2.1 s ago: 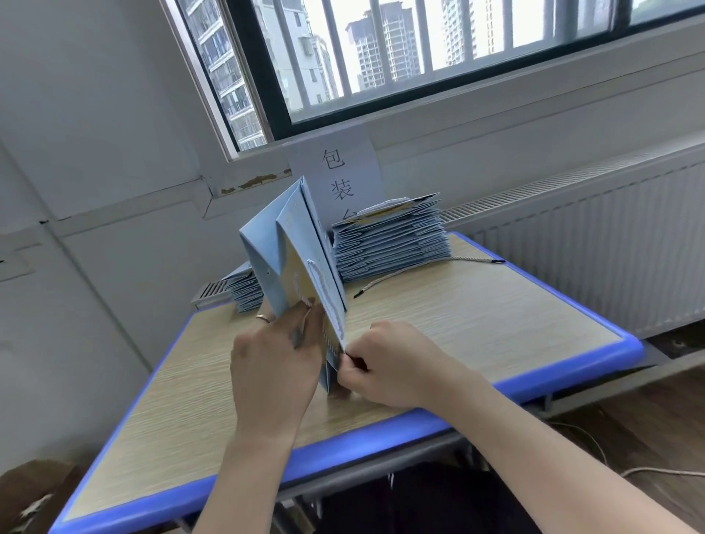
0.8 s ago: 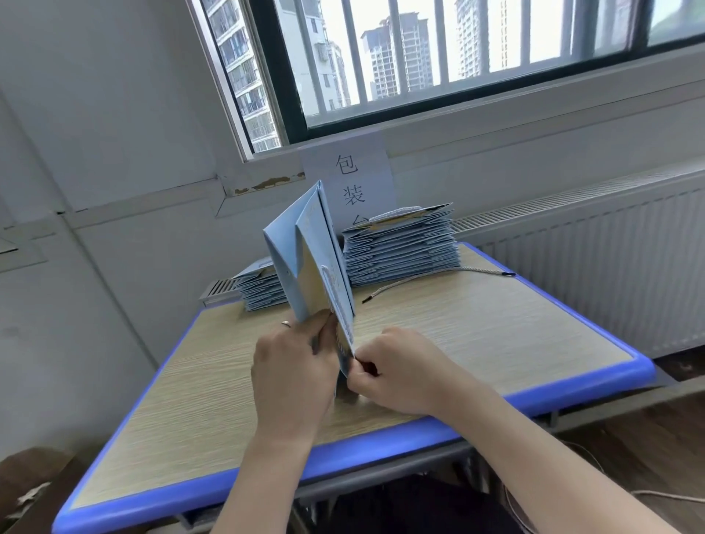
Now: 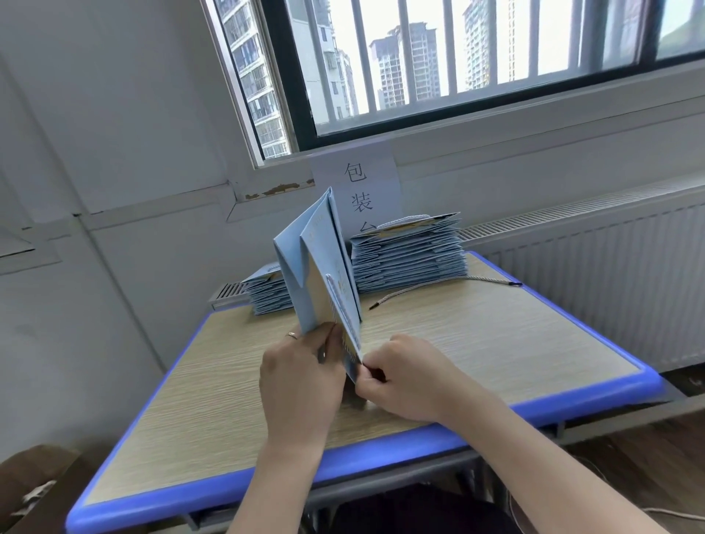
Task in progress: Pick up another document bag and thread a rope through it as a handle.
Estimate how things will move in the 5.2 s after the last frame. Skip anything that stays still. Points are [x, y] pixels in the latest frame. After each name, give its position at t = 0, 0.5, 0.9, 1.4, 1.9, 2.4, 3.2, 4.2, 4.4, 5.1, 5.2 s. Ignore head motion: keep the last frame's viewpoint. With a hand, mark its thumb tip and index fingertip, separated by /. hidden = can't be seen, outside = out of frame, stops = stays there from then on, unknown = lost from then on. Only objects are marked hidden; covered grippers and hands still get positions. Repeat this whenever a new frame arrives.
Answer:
light blue paper bag: [323, 284] [323, 284] [325, 283] [334, 287] [310, 285] [295, 279] [272, 315] [280, 310] stops
white rope with black tips: [443, 280] [443, 280] [443, 280] [443, 280] [443, 280] [443, 280] [443, 280] [454, 280] [447, 282] [450, 290] [448, 296]
left hand: [332, 331]/[340, 340] [341, 335]/[351, 340] [349, 343]/[356, 348] [352, 333]/[334, 326] [254, 346]/[268, 355] [249, 254]/[267, 265] [243, 363]/[273, 335] [280, 340]/[282, 302] [283, 342]/[275, 300] [274, 333]/[269, 295] [271, 332]/[264, 292]
right hand: [356, 368]/[393, 385] [354, 368]/[391, 384] [355, 366]/[393, 384] [352, 369]/[387, 389] [409, 297]/[439, 341] [303, 327]/[348, 339] [333, 370]/[355, 381] [390, 308]/[384, 310] [386, 305]/[388, 306] [386, 302]/[386, 308] [378, 296]/[380, 307]

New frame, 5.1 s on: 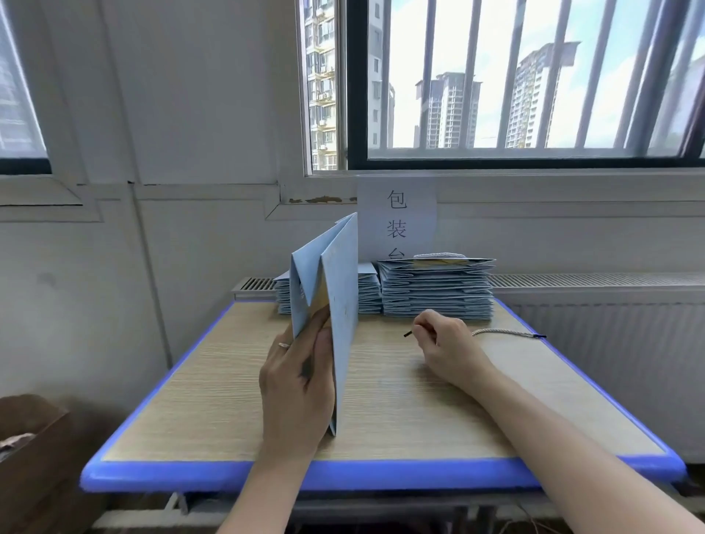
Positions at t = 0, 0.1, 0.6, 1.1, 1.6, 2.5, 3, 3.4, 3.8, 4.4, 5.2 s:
light blue paper bag: [333, 314] [331, 311] [335, 311] [331, 312] [335, 311] [363, 309] [356, 305] [368, 309] [343, 313] [341, 313] [333, 310]
white rope with black tips: [480, 331] [480, 337] [401, 376] [401, 379] [388, 371] [393, 317] [401, 357] [404, 356] [392, 338] [376, 352] [368, 332]
left hand: [325, 335]/[325, 298] [323, 333]/[320, 294] [330, 333]/[314, 290] [335, 337]/[319, 292] [353, 337]/[330, 289] [369, 317]/[363, 282] [354, 306]/[356, 291] [361, 305]/[356, 305] [352, 329]/[342, 332] [352, 375]/[362, 377] [352, 371]/[358, 373]
right hand: [414, 329]/[413, 335] [410, 322]/[411, 332] [365, 305]/[362, 304] [361, 292]/[358, 294] [363, 296]/[360, 282] [384, 334]/[386, 339] [373, 346]/[381, 351] [385, 358]/[395, 370] [375, 362]/[386, 372] [436, 389]/[431, 387] [435, 354]/[425, 352]

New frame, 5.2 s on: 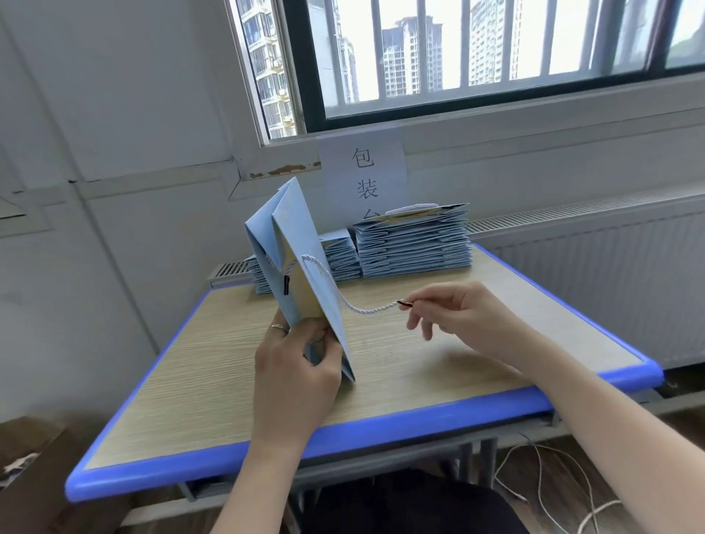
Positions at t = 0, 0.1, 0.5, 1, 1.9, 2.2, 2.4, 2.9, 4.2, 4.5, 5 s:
light blue paper bag: [301, 280] [302, 279] [304, 279] [310, 277] [334, 276] [328, 276] [338, 276] [337, 280] [329, 270] [323, 272] [321, 273]
white rope with black tips: [340, 296] [340, 297] [347, 333] [343, 298] [361, 282] [357, 289] [375, 280] [370, 278] [386, 282] [386, 280] [356, 293]
left hand: [331, 338]/[337, 339] [330, 339]/[337, 338] [333, 338]/[339, 338] [338, 337]/[341, 339] [362, 345]/[357, 346] [355, 351]/[355, 351] [356, 355]/[353, 363] [358, 356]/[357, 357] [346, 309]/[357, 303] [338, 264]/[342, 268] [341, 303]/[352, 301]
right hand: [413, 307]/[403, 307] [405, 299]/[398, 295] [367, 321]/[366, 336] [360, 332]/[357, 331] [358, 329]/[358, 330] [360, 334]/[381, 351] [368, 337]/[395, 357] [368, 336]/[389, 356] [375, 336]/[397, 357] stops

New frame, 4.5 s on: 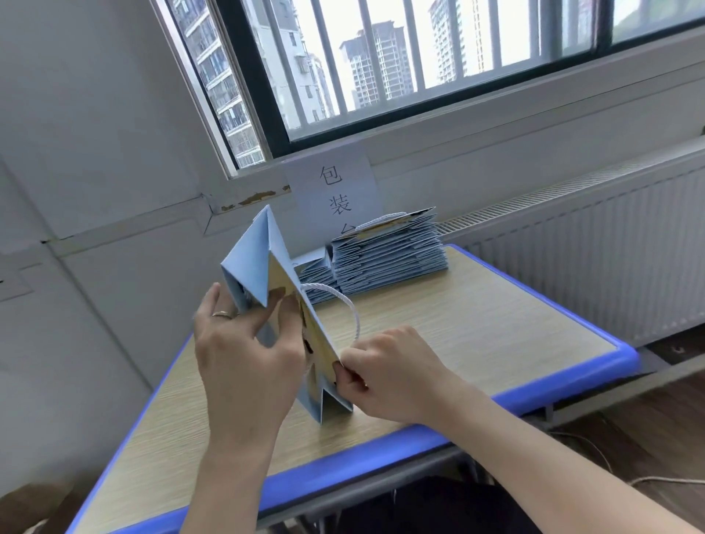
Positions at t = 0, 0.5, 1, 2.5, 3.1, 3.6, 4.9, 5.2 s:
light blue paper bag: [284, 306] [285, 306] [292, 302] [297, 311] [305, 310] [289, 306] [289, 316] [273, 319]
white rope with black tips: [349, 304] [323, 320] [325, 319] [319, 314] [313, 318] [318, 320] [311, 325] [299, 331]
left hand: [293, 298]/[301, 299] [310, 333]/[320, 330] [305, 318]/[314, 313] [330, 373]/[350, 366] [341, 375]/[355, 389] [302, 318]/[305, 319] [213, 301]/[239, 325] [224, 259]/[219, 274]
right hand: [346, 361]/[374, 379] [344, 358]/[375, 379] [341, 357]/[374, 380] [343, 363]/[369, 380] [346, 364]/[375, 382] [346, 367]/[371, 382] [339, 370]/[365, 385] [333, 376]/[356, 384]

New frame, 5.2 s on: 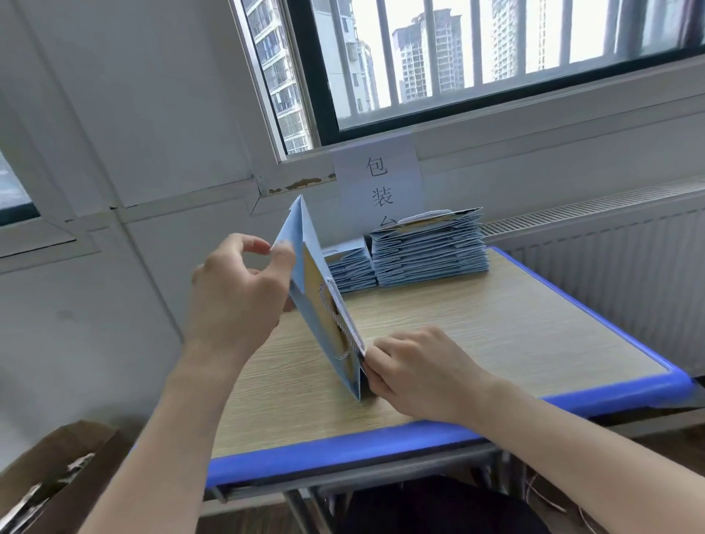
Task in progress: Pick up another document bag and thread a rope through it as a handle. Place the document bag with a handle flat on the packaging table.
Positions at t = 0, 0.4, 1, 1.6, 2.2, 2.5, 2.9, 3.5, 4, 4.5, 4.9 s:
light blue paper bag: [321, 299] [292, 293] [318, 309] [315, 304] [286, 217] [303, 242] [306, 249] [309, 251] [312, 248] stops
white rope with black tips: [344, 314] [313, 308] [329, 343] [331, 345] [290, 229] [302, 252] [307, 259] [311, 262] [316, 260] [317, 267] [317, 268]
left hand: [285, 239]/[277, 252] [217, 312]/[245, 313] [270, 363]/[266, 368] [262, 354]/[278, 369] [241, 240]/[238, 248] [262, 259]/[262, 266] [264, 268]/[264, 293] [281, 261]/[272, 266] [296, 262]/[280, 265] [298, 268]/[282, 273] [286, 275]/[290, 286]
right hand: [369, 360]/[390, 371] [382, 313]/[409, 348] [398, 317]/[414, 343] [401, 316]/[410, 349] [337, 205]/[351, 239] [348, 246]/[362, 251] [330, 256]/[331, 259] [359, 264]/[347, 271] [330, 251]/[341, 268] [326, 260]/[341, 267] [363, 266]/[348, 265]

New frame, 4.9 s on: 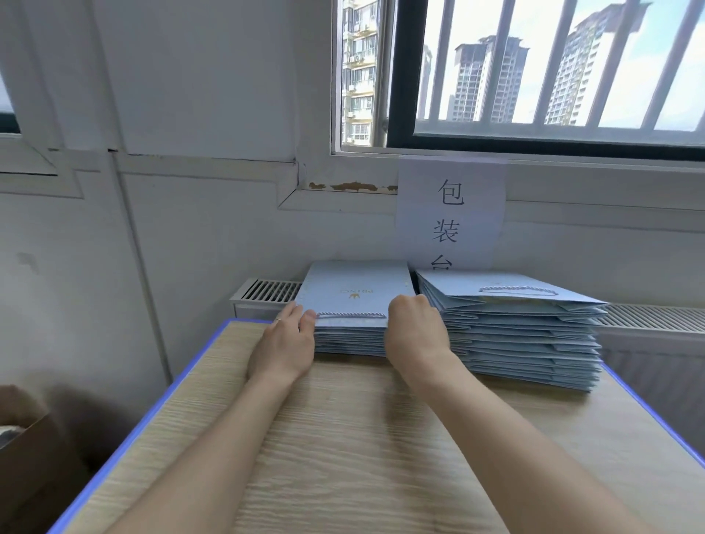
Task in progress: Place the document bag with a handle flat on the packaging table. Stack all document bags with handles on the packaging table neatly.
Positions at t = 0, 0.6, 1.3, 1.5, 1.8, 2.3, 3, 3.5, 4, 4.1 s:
light blue paper bag: [355, 292] [355, 294] [356, 289] [355, 284] [311, 301] [325, 347] [407, 400] [396, 394] [390, 397] [390, 393]
white rope with black tips: [351, 315] [352, 317] [353, 315] [355, 312] [329, 325] [423, 387] [556, 443] [542, 420] [538, 429] [535, 424]
stack of light blue paper bags: [350, 340] [346, 341] [343, 334] [343, 331] [322, 367] [343, 432] [461, 443] [431, 416] [418, 421] [416, 416]
left hand: [307, 309]/[307, 321] [296, 302]/[299, 307] [321, 286]/[317, 304] [332, 291]/[326, 301] [286, 319]/[283, 327] [346, 399]/[328, 385] [307, 295]/[294, 298] [290, 321]/[285, 323] [284, 318]/[284, 352] [278, 322]/[281, 353]
right hand: [418, 335]/[401, 332] [418, 338]/[401, 340] [424, 341]/[405, 339] [429, 344]/[410, 340] [391, 320]/[399, 314] [414, 347]/[404, 363] [548, 396]/[504, 351] [616, 373]/[500, 329] [573, 344]/[535, 371] [577, 358]/[519, 360]

